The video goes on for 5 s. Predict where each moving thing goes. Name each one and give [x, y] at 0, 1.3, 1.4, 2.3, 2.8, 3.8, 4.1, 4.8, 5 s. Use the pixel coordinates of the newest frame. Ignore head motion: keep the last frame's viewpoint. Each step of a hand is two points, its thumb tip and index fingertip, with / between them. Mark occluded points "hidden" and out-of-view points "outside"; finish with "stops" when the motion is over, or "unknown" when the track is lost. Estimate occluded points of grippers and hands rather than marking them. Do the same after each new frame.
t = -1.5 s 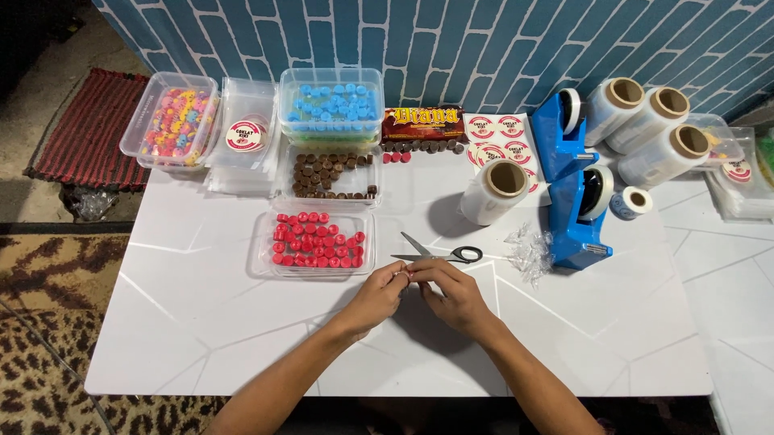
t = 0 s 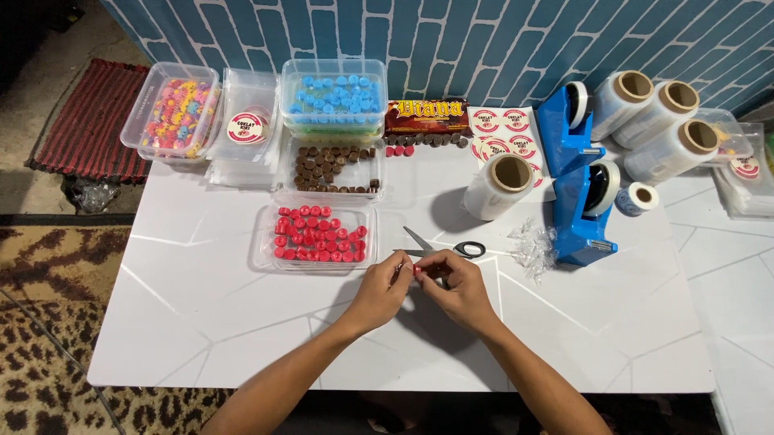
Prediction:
small red candy in clear wrap: [417, 271] [421, 269] [421, 268] [426, 273] [439, 252] hidden hidden [438, 223] [438, 223]
left hand: [406, 266]/[408, 281] [411, 269]/[414, 284] [412, 270]/[416, 285] [411, 273]/[413, 286] [415, 276]/[414, 288] [400, 268]/[401, 283] [403, 263]/[406, 276] [416, 265]/[412, 264] [419, 268]/[415, 266]
right hand: [418, 277]/[418, 265] [417, 277]/[420, 265] [419, 273]/[421, 265] [416, 276]/[419, 270] [438, 257]/[436, 246] [446, 230]/[438, 223] [439, 229]/[436, 223] [419, 273]/[419, 264] [422, 271]/[422, 267]

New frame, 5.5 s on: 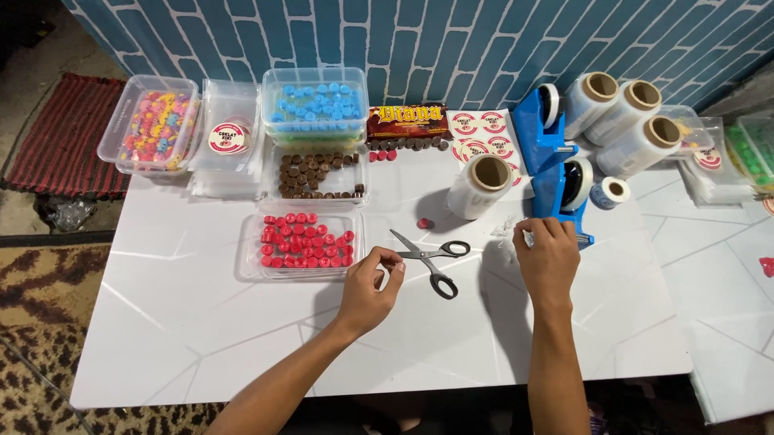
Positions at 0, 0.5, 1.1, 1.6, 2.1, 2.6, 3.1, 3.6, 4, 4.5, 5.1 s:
small red candy in clear wrap: [424, 224] [424, 224] [424, 224] [424, 224] [424, 224] [424, 224] [424, 224] [424, 224] [423, 236] [412, 257] [407, 256]
right hand: [526, 229]/[522, 228] [593, 227]/[591, 231] [589, 232]/[580, 232] [589, 248]/[583, 250] [573, 254]/[566, 253] [570, 254]/[566, 251] [559, 265]/[555, 260] [426, 239]/[417, 200] [423, 235]/[432, 201] [420, 254]/[417, 235] [435, 246]/[429, 238]

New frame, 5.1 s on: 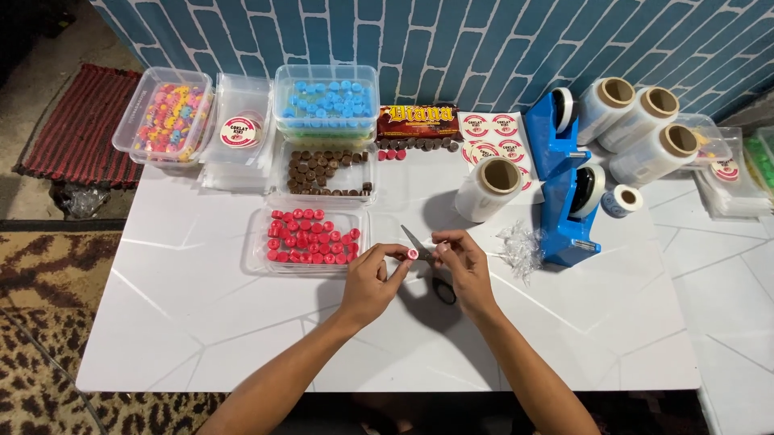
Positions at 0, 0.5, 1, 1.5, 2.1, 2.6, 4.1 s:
right hand: [441, 245]/[435, 237] [427, 254]/[422, 254] [424, 253]/[418, 254] [421, 255]/[419, 254] [419, 258]/[419, 254] [417, 263]/[417, 258] [424, 257]/[420, 255]

